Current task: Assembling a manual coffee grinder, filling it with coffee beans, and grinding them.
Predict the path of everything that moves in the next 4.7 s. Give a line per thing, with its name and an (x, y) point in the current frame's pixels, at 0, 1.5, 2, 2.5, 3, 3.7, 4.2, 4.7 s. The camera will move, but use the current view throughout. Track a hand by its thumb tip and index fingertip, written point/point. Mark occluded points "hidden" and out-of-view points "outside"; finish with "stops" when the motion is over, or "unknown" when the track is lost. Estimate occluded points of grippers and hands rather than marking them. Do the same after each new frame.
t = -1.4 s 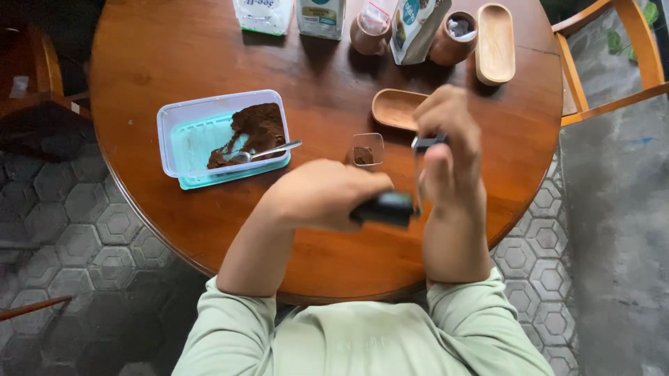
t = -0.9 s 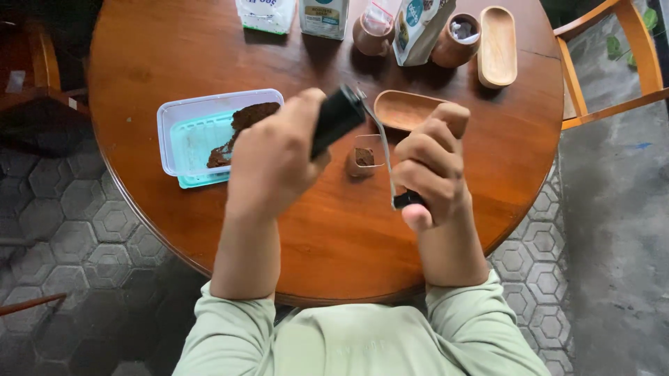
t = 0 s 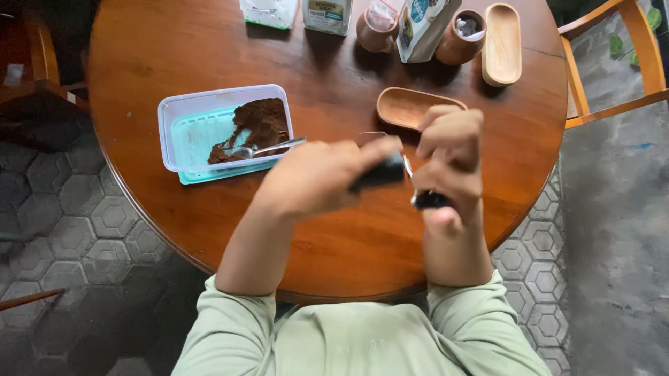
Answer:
black cylindrical grinder body: (374, 174) (361, 155) (348, 172) (407, 256) (386, 155) (371, 173) (357, 146) (406, 261)
metal crank handle with black knob: (414, 184) (403, 175) (437, 143) (465, 202) (424, 174) (408, 184) (443, 151) (466, 215)
round black grinder lid: hidden hidden (379, 162) hidden hidden hidden (388, 124) (441, 272)
left hand: (362, 192)/(394, 148) (359, 172)/(379, 116) (362, 189)/(367, 121) (381, 257)/(447, 235) (364, 171)/(399, 124) (349, 189)/(392, 143) (381, 178)/(375, 90) (388, 273)/(449, 242)
right hand: (452, 221)/(422, 187) (432, 245)/(406, 204) (490, 157)/(467, 148) (499, 131)/(470, 138) (445, 231)/(432, 201) (431, 246)/(416, 206) (493, 222)/(477, 192) (498, 140)/(482, 147)

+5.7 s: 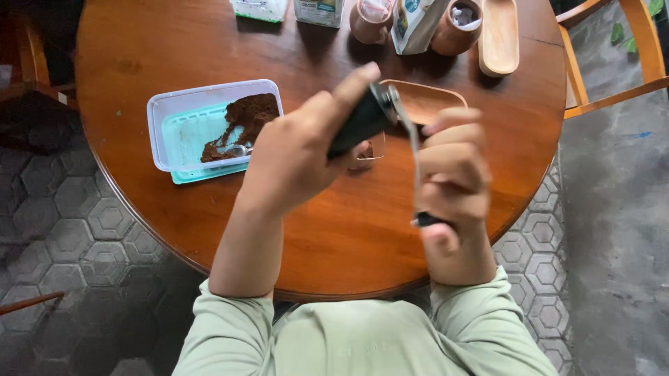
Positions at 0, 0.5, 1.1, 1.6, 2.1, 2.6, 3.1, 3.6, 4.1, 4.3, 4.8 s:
black cylindrical grinder body: (359, 124) (353, 175) (363, 194) (392, 254) (375, 170) (350, 175) (397, 247) (362, 142) (342, 160) (358, 137) (343, 176)
metal crank handle with black knob: (415, 151) (443, 140) (453, 154) (444, 200) (412, 188) (444, 153) (447, 195) (406, 172) (435, 141) (398, 164) (436, 150)
round black grinder lid: (384, 103) (389, 166) (400, 190) (395, 183) (390, 175) (385, 167) (383, 160) (381, 153) (379, 146) (379, 151) (378, 166)
left hand: (361, 148)/(367, 70) (375, 205)/(386, 127) (377, 227)/(402, 150) (363, 256)/(430, 235) (349, 178)/(398, 137) (365, 201)/(377, 124) (373, 255)/(436, 227) (360, 162)/(374, 95) (354, 173)/(367, 103) (356, 154)/(370, 87) (359, 201)/(375, 131)
right hand: (445, 237)/(436, 206) (501, 151)/(482, 145) (515, 153)/(492, 142) (484, 139)/(456, 142) (438, 254)/(420, 215) (499, 185)/(480, 166) (484, 144)/(459, 126) (437, 262)/(419, 213) (481, 192)/(470, 161) (417, 258)/(408, 214) (486, 179)/(473, 162)

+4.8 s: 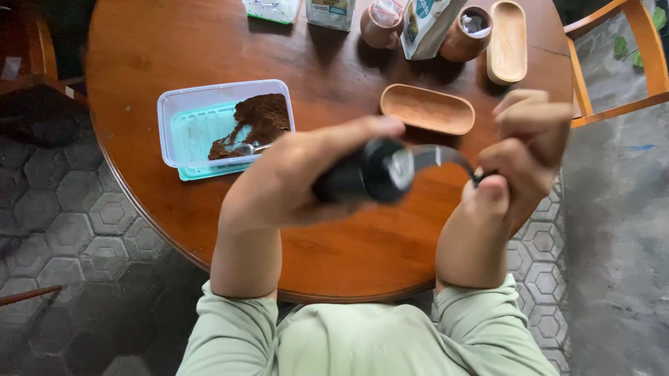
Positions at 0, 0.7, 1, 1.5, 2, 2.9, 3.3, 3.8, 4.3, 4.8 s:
black cylindrical grinder body: (355, 178) (413, 275) (365, 134) (390, 250) (381, 179) (406, 235) (365, 130) (380, 244) (372, 170) (344, 170)
metal crank handle with black knob: (447, 156) (485, 226) (438, 161) (465, 202) (418, 193) (458, 196) (432, 159) (457, 204) (411, 196) (438, 161)
round black grinder lid: (390, 169) (447, 291) (399, 116) (425, 260) hidden hidden (399, 111) (414, 253) (395, 206) (378, 162)
left hand: (370, 204)/(389, 135) (393, 274)/(456, 259) (382, 157)/(381, 84) (390, 239)/(435, 225) (354, 185)/(403, 149) (382, 238)/(439, 225) (369, 159)/(384, 78) (384, 256)/(426, 220) (360, 184)/(396, 137) (367, 209)/(385, 116)
right hand: (499, 186)/(484, 168) (542, 177)/(513, 152) (461, 257)/(448, 217) (518, 160)/(501, 136) (450, 245)/(426, 199) (494, 143)/(474, 159) (458, 253)/(450, 218) (515, 152)/(496, 153) (429, 265)/(412, 228) (468, 185)/(484, 185)

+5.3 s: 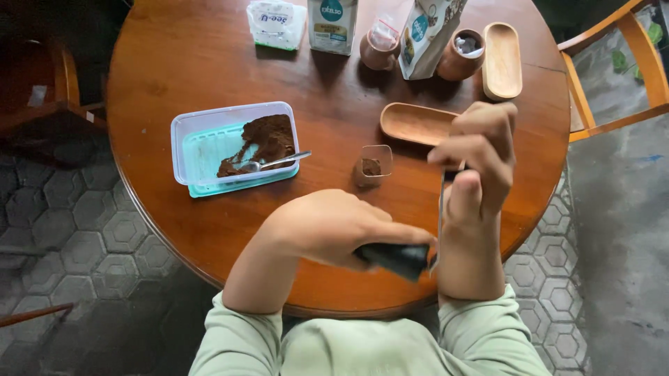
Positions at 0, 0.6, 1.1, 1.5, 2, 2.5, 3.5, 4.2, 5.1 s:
black cylindrical grinder body: (393, 257) (334, 209) (331, 207) (318, 183) (322, 162) (313, 168) (321, 164) (329, 167) (352, 159)
metal crank handle with black knob: (441, 214) (418, 185) (420, 193) (370, 225) (366, 209) (381, 242) stops
black grinder catch cup: hidden hidden hidden (316, 233) (325, 215) (331, 215) (336, 199) (341, 199) (349, 199)
round black grinder lid: (370, 188) (364, 201) (350, 194) (321, 164) (321, 139) (308, 144) (314, 143) (325, 143) (353, 137)
left hand: (368, 265)/(426, 242) (357, 245)/(365, 164) (347, 235)/(351, 171) (345, 195)/(303, 134) (344, 175)/(313, 128) (339, 183)/(298, 134) (285, 172)/(313, 127) (290, 190)/(313, 130) (261, 174)/(296, 122)
right hand: (467, 190)/(431, 161) (438, 191)/(442, 202) (433, 205)/(425, 237) (389, 229)/(395, 232) (377, 210)/(383, 208) (313, 231)/(336, 157) (321, 204)/(344, 161) (326, 203)/(354, 162) (332, 197)/(373, 168)

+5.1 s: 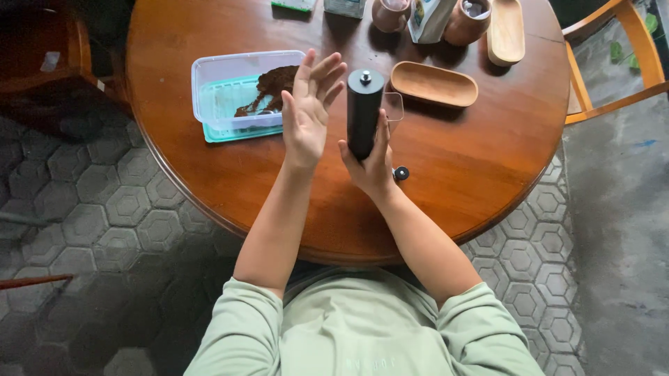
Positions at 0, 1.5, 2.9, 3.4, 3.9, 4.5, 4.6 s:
black cylindrical grinder body: (364, 104) (334, 114) (330, 116) (332, 114) (291, 98) (325, 103) (327, 105)
black grinder catch cup: (360, 144) (346, 152) (345, 154) (348, 152) (352, 142) (416, 110) (415, 108)
round black grinder lid: (366, 81) (329, 91) (324, 96) (326, 96) (270, 83) (319, 85) (323, 89)
left hand: (283, 95)/(316, 52) (358, 130)/(354, 115) (355, 124)/(351, 121) (356, 125)/(351, 116) (316, 99)/(307, 92) (349, 112)/(338, 108) (350, 114)/(340, 111)
right hand: (343, 144)/(384, 112) (330, 159)/(335, 161) (326, 158)/(336, 139) (324, 157)/(333, 134) (338, 153)/(346, 136) (404, 125)/(423, 97) (404, 122)/(417, 97)

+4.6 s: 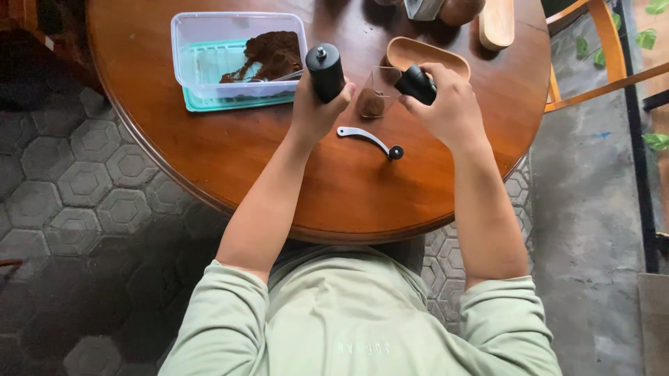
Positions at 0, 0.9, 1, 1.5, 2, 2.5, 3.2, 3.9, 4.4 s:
black cylindrical grinder body: (326, 75) (331, 75) (332, 75) (325, 71) (289, 57) (307, 67) (323, 69) (318, 143) (273, 110)
black grinder catch cup: (414, 85) (400, 70) (399, 70) (403, 65) (353, 111) (336, 115) (341, 116) hidden hidden
round black grinder lid: (322, 56) (330, 57) (330, 56) (323, 52) (274, 34) (294, 39) (318, 43) (339, 130) (314, 140)
left hand: (350, 86)/(340, 82) (353, 88)/(339, 78) (353, 88)/(339, 77) (349, 83)/(335, 78) (316, 59)/(309, 53) (331, 69)/(324, 62) (349, 85)/(343, 80) (316, 168)/(312, 142) (292, 125)/(272, 99)
right hand: (403, 98)/(417, 73) (406, 87)/(419, 69) (403, 88)/(417, 59) (399, 82)/(423, 59) (347, 116)/(352, 97) (329, 121)/(333, 91) (331, 118)/(341, 82) (330, 129)/(319, 113) (310, 151)/(305, 121)

